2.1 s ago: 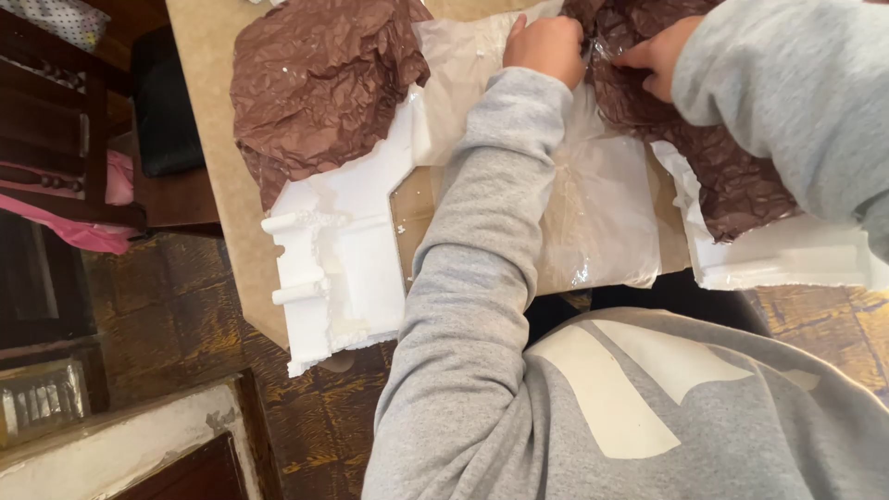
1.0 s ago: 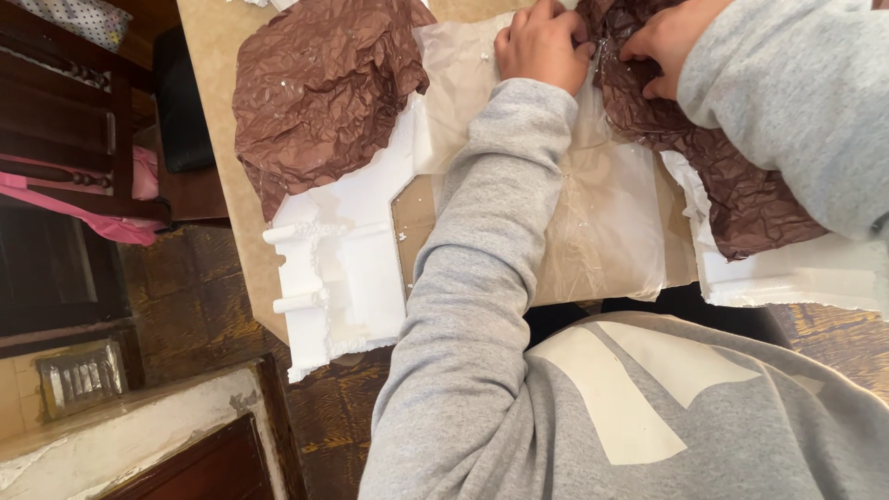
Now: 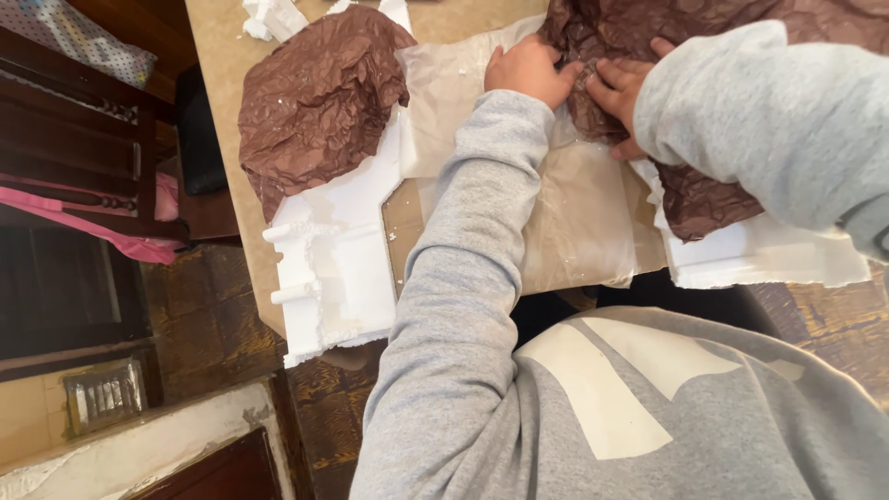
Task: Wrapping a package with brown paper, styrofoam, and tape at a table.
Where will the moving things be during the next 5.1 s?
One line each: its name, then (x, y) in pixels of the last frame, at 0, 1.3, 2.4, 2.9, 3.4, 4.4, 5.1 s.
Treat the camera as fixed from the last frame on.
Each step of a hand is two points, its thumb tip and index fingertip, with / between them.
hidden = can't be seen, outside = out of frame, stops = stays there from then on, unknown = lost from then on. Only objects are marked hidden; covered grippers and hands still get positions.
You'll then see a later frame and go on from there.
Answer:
large crumpled brown paper sheet: (674, 56) (754, 121) (709, 102) (713, 103) (717, 99) (711, 75) (710, 73)
left hand: (580, 67)/(555, 61) (667, 242)/(658, 208) (619, 225)/(620, 186) (629, 219)/(623, 192) (627, 216)/(615, 188) (586, 122)/(581, 119) (596, 143)/(574, 122)
right hand: (620, 156)/(591, 78) (861, 238)/outside (669, 256)/(644, 227) (677, 226)/(685, 209) (675, 227)/(686, 215) (644, 196)/(613, 145) (653, 218)/(627, 168)

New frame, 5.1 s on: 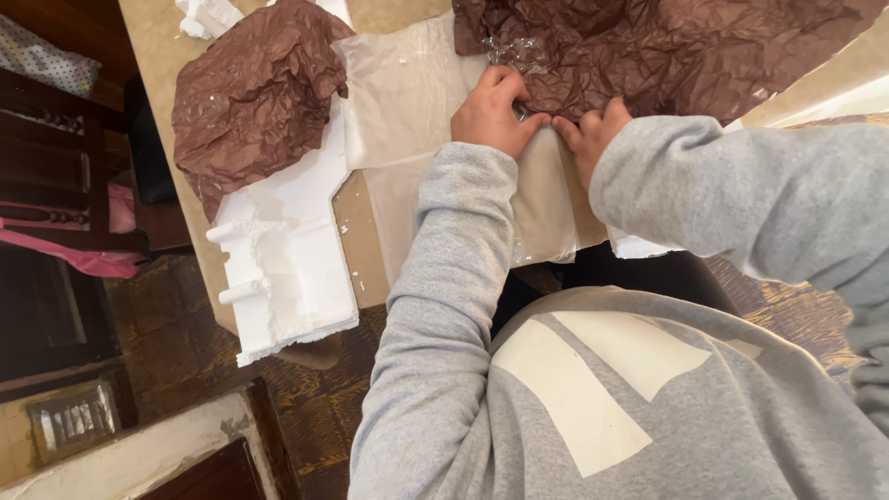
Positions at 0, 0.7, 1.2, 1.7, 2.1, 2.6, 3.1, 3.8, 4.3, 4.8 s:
large crumpled brown paper sheet: (646, 42) (630, 54) (622, 65) (617, 74) (602, 61) (643, 108) (629, 103) (642, 107) (658, 117) (664, 133)
left hand: (545, 121)/(522, 101) (560, 131)/(523, 83) (560, 128)/(523, 81) (561, 123)/(524, 78) (559, 119)/(521, 74) (562, 119)/(526, 66) (559, 120)/(525, 69) (577, 133)/(530, 59) (571, 142)/(545, 83) (614, 230)/(599, 141)
right hand: (608, 190)/(580, 144) (579, 163)/(573, 124) (626, 171)/(630, 151) (650, 240)/(635, 209) (628, 165)/(629, 159) (624, 260)/(628, 247) (590, 229)/(594, 219) (622, 294)/(606, 252) (677, 255)/(703, 258) (709, 278)/(713, 286)

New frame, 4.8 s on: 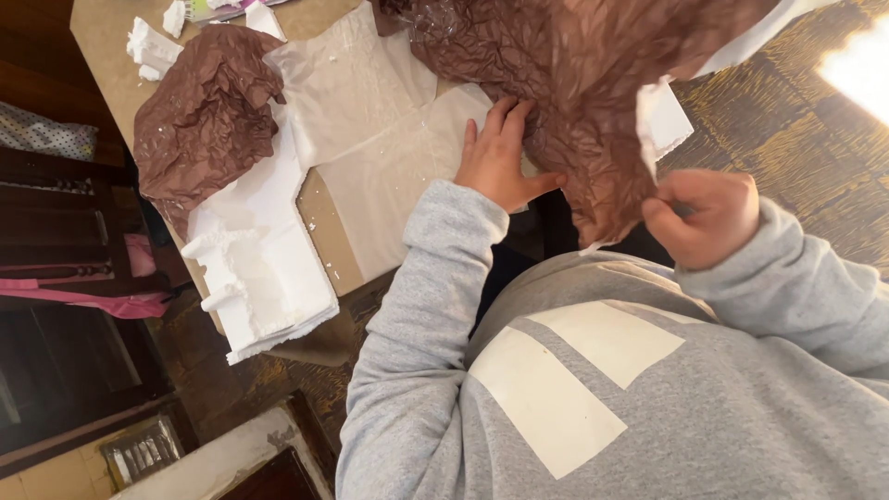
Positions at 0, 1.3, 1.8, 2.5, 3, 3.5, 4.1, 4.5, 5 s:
large crumpled brown paper sheet: (576, 76) (562, 75) (588, 73) (598, 73) (615, 47) (610, 54) (570, 40) (563, 49) (570, 61)
left hand: (560, 180)/(525, 100) (557, 194)/(525, 109) (556, 193)/(524, 110) (559, 188)/(527, 106) (567, 168)/(546, 38) (570, 168)/(551, 39) stops
right hand: (650, 203)/(657, 210) (605, 183)/(644, 42) (661, 157)/(705, 115) (691, 154)/(704, 162) (703, 160)/(719, 172) (729, 209)/(749, 184) (627, 163)/(644, 43) (637, 157)/(652, 101) (603, 186)/(603, 161)

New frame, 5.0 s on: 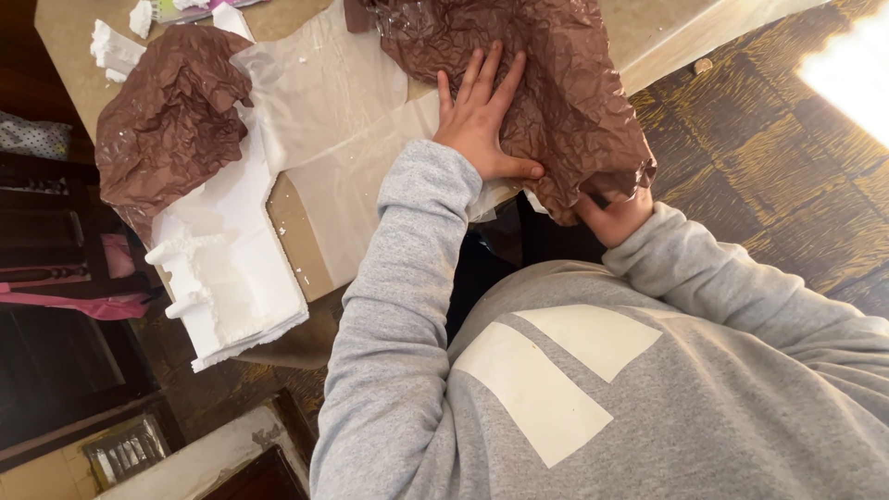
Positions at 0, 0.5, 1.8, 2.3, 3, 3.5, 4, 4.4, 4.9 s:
large crumpled brown paper sheet: (535, 76) (546, 85) (540, 67) (562, 57) stops
tape roll with red and white core: hidden hidden hidden hidden outside (496, 255) (516, 276) (524, 262) (588, 195)
left hand: (539, 181)/(519, 54) (549, 213)/(535, 196) (552, 210)/(539, 196) (516, 187)/(506, 177) (561, 159)/(506, 86) (516, 296)/(471, 253) (516, 320)/(520, 287) (526, 316)/(560, 294) (585, 263)/(652, 225)
right hand: (573, 199)/(572, 174) (594, 192)/(602, 147) (637, 187)/(666, 100) unknown

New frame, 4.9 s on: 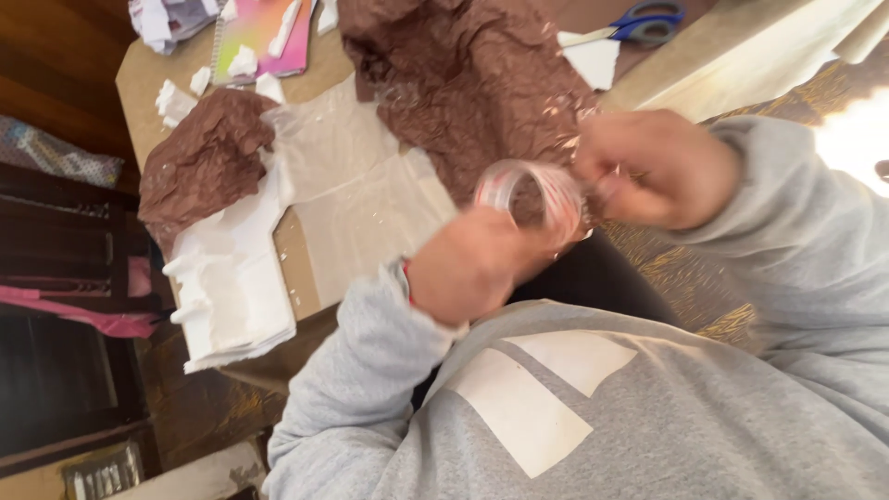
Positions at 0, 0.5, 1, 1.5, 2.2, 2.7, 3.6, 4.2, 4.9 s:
tape roll with red and white core: (528, 203) (644, 77) (596, 15) outside outside outside outside outside hidden
blue-handled scissors: (628, 28) (628, 28) (619, 31) outside outside outside (610, 29) hidden hidden
strip of clear tape: hidden hidden outside outside outside outside outside (572, 33) (498, 168)
left hand: (526, 260)/(567, 222) (648, 98)/(681, 33) outside outside outside outside outside (551, 78)/(549, 15) (483, 207)/(502, 173)
right hand: (597, 203)/(604, 188) outside (637, 41)/(639, 22) (663, 2)/outside outside (633, 6)/outside outside (598, 60)/(608, 53) (514, 151)/(526, 150)

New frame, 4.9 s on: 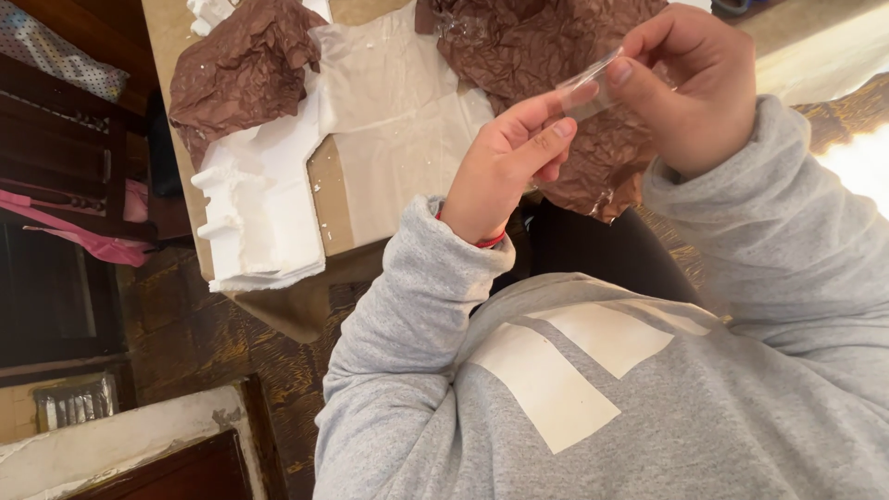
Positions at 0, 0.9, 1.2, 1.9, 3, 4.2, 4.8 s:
large crumpled brown paper sheet: (556, 69) (556, 69) (594, 114) (608, 104) (602, 103) (615, 104) (627, 100)
strip of clear tape: (589, 85) (528, 197) (530, 220) (559, 190) hidden hidden hidden
left hand: (566, 125)/(589, 94) (522, 212)/(529, 198) (529, 237)/(531, 222) (573, 193)/(558, 202) (560, 190)/(552, 185) (572, 184)/(558, 115) (571, 182)/(561, 117)
right hand: (612, 66)/(624, 68) (619, 235)/(628, 234) (600, 212)/(595, 188) (628, 178)/(610, 156) (604, 203)/(594, 186) (604, 186)/(603, 196) (584, 165)/(584, 161)

